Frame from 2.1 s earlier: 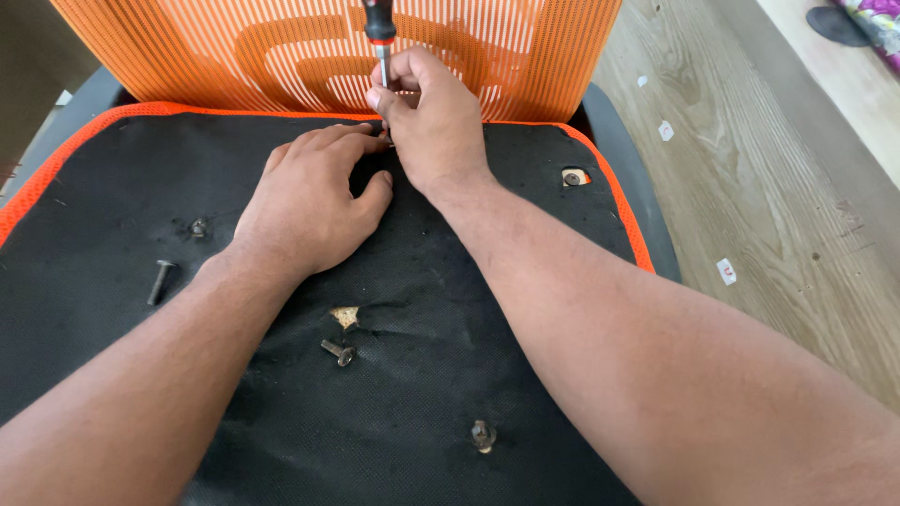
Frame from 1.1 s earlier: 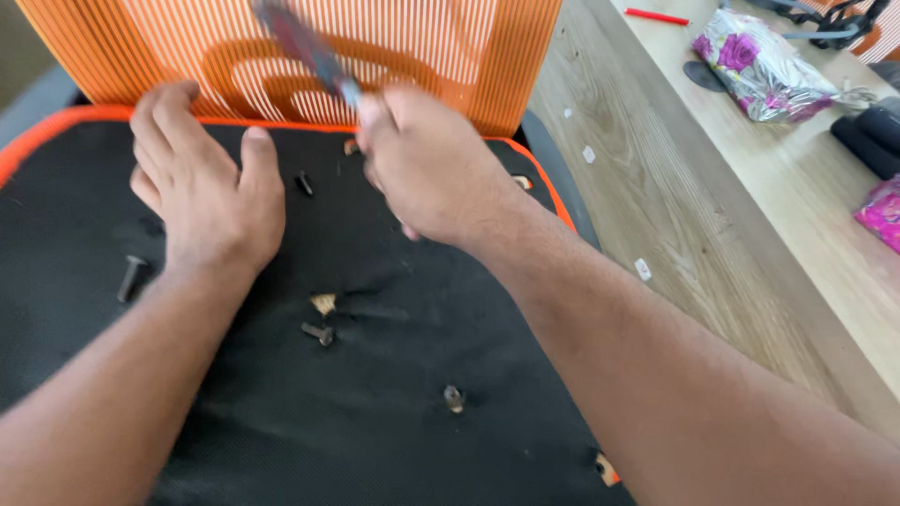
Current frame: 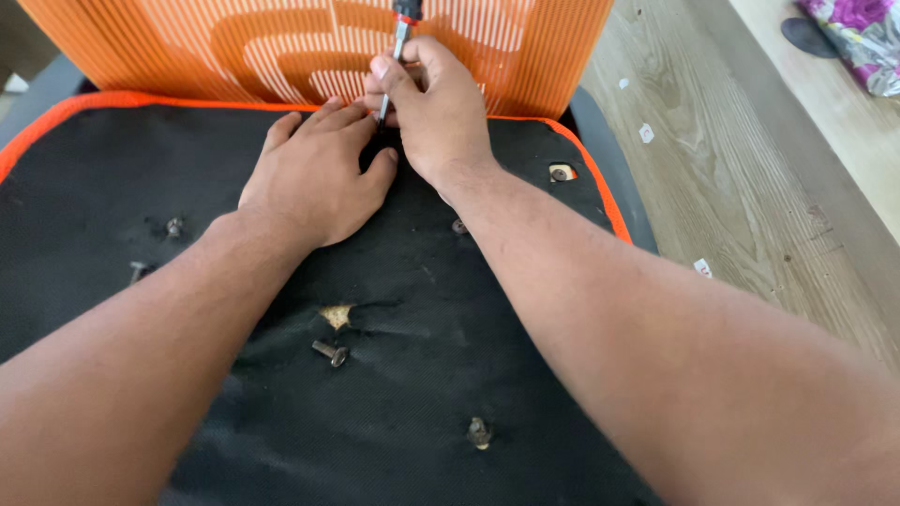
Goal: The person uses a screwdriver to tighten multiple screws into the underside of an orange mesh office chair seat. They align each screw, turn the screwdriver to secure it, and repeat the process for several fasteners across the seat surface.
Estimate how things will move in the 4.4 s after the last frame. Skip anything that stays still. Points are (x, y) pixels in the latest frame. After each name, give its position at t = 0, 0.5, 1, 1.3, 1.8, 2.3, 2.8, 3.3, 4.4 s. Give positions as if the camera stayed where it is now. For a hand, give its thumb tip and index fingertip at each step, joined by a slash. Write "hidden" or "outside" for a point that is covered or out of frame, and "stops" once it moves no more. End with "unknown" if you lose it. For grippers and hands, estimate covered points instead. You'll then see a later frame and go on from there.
red and black screwdriver: (405, 20) (400, 30) (393, 33) (395, 34) (391, 31) (388, 33) (375, 35) (387, 30) (392, 34)
left hand: (390, 160)/(373, 115) (367, 149)/(364, 134) (367, 152)/(365, 125) (369, 154)/(368, 125) stops
right hand: (380, 53)/(378, 63) (376, 69)/(379, 74) (374, 74)/(372, 75) (379, 72)/(370, 60) (371, 68)/(374, 71) (363, 64)/(375, 72) (371, 74)/(358, 57) (371, 73)/(374, 58) (371, 76)/(371, 67)

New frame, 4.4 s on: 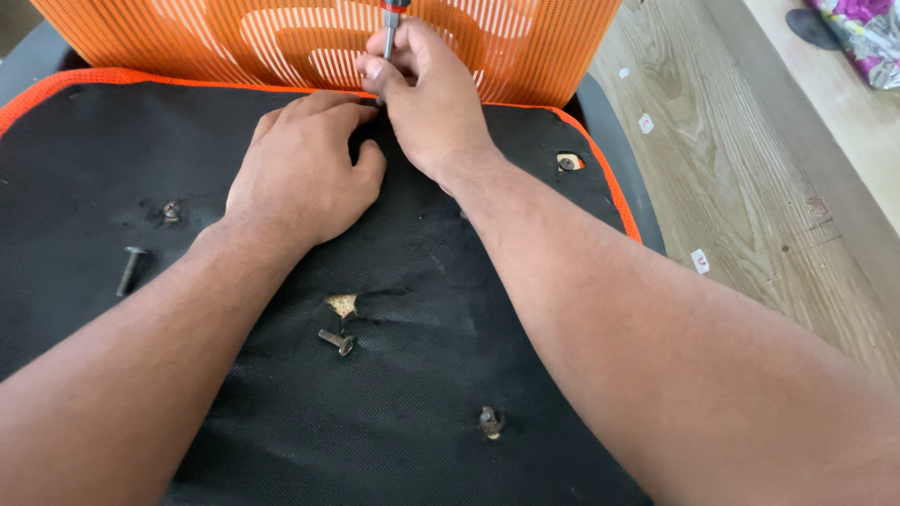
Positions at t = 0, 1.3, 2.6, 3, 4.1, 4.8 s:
right hand: (369, 58)/(370, 49) (365, 71)/(375, 63) (367, 71)/(372, 61) (369, 65)/(362, 53) (369, 60)/(361, 48) (370, 63)/(384, 67)

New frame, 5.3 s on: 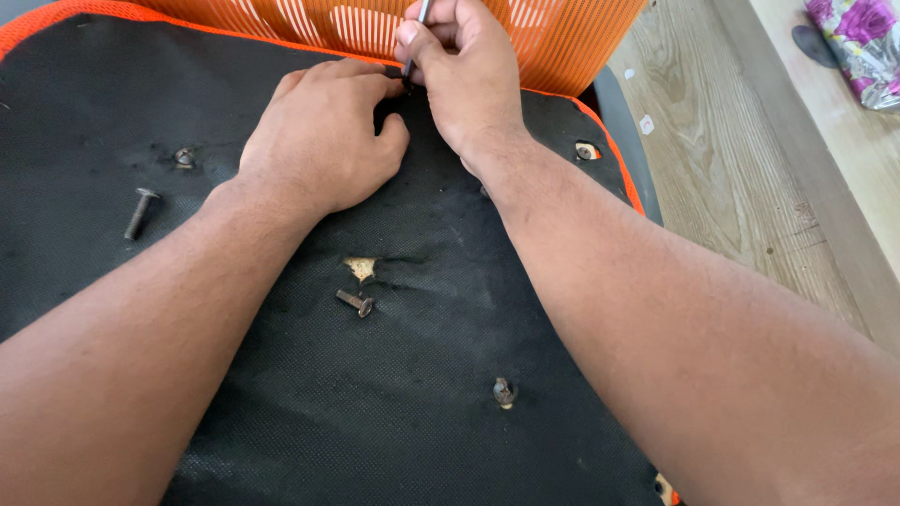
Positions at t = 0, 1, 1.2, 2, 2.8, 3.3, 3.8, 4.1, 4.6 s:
red and black screwdriver: (423, 14) (418, 20) (421, 21) (423, 17) (409, 19) (416, 21) (414, 31) (418, 25) (410, 54)

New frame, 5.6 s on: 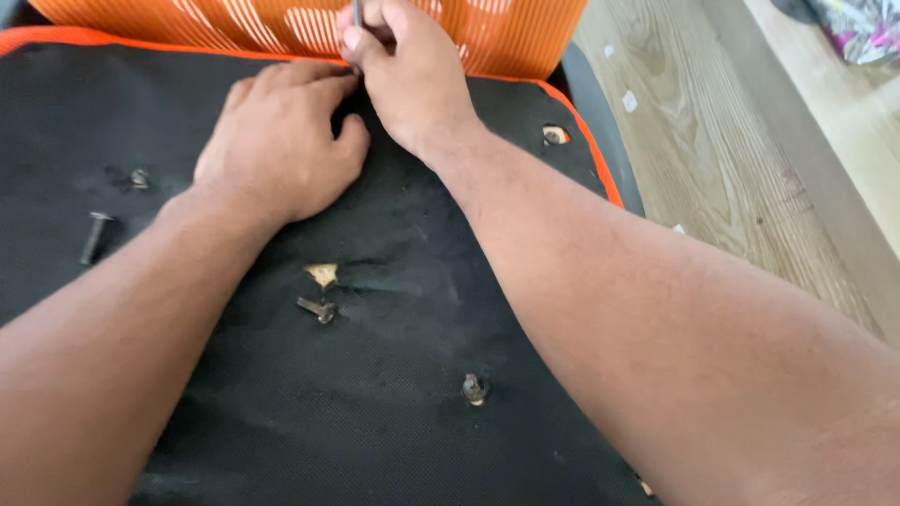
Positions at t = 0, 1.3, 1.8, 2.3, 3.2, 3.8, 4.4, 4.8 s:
red and black screwdriver: (357, 14) outside outside outside outside outside outside outside
right hand: (351, 31)/(351, 31) (352, 23)/(348, 22) (365, 16)/(352, 9) (360, 11)/(360, 20) (357, 23)/(367, 26) (357, 24)/(351, 17) (361, 25)/(357, 13) (351, 31)/(348, 18)

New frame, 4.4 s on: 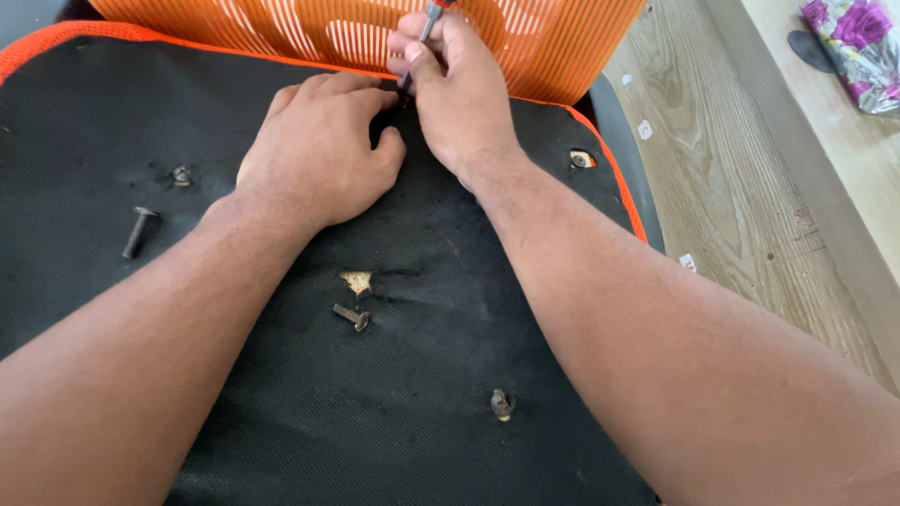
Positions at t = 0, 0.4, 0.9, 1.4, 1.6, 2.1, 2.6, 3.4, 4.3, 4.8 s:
red and black screwdriver: (435, 11) (428, 11) (456, 22) (581, 97) (621, 106) (506, 156) (442, 197) (559, 88) (526, 80) (521, 71)
small black screw: (402, 93) (400, 98) (397, 104) (422, 110) stops
dark metal bolt: hidden hidden hidden (487, 208) (487, 208) hidden hidden (498, 209) (482, 190) (476, 184)
left hand: (392, 136)/(388, 99) (392, 135)/(388, 98) (388, 143)/(384, 103) (328, 162)/(365, 142) (383, 151)/(403, 132) (520, 89)/(513, 72) (474, 135)/(459, 117) (503, 217)/(488, 197) (496, 213)/(469, 199) (491, 204)/(467, 194)
right hand: (409, 41)/(405, 30) (399, 46)/(397, 33) (402, 50)/(417, 50) (511, 105)/(504, 112) (554, 119)/(553, 109) (496, 176)/(499, 149) (436, 228)/(446, 195) (545, 115)/(551, 83) (509, 131)/(485, 115) (491, 141)/(485, 121)

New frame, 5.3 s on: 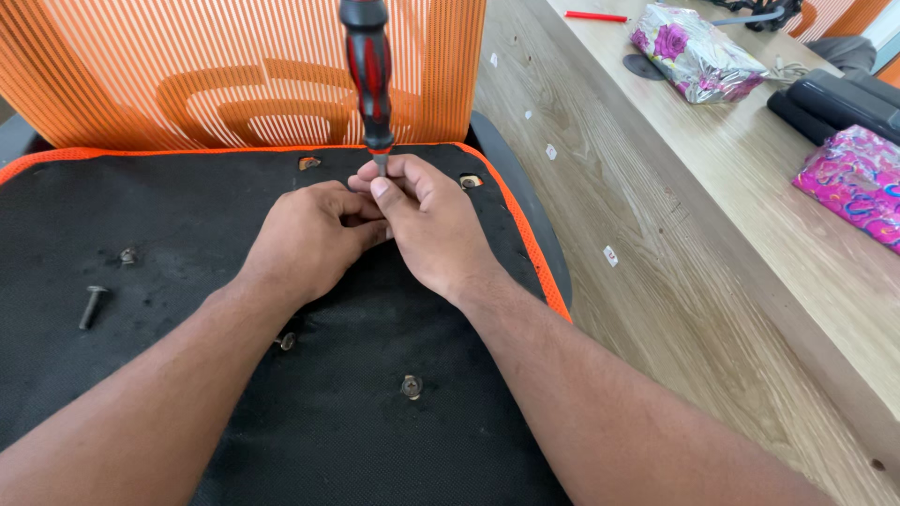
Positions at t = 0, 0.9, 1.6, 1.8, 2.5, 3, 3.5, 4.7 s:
red and black screwdriver: (375, 124) (391, 123) (373, 124) (356, 131) (363, 131) (421, 112) (405, 118) (252, 192)
dark metal bolt: (388, 220) (389, 229) (386, 226) (382, 223) hidden hidden (326, 243) (349, 191)
left hand: (391, 232)/(381, 222) (378, 238)/(373, 221) (378, 235)/(369, 222) (382, 235)/(374, 218) (386, 233)/(358, 226) (395, 224)/(376, 220) (305, 175)/(287, 178) (339, 216)/(324, 191)
right hand: (376, 178)/(362, 172) (378, 171)/(373, 158) (368, 180)/(372, 170) (367, 177)/(357, 165) (366, 182)/(362, 165) (408, 154)/(399, 130) (404, 168)/(395, 160) (349, 193)/(350, 190)

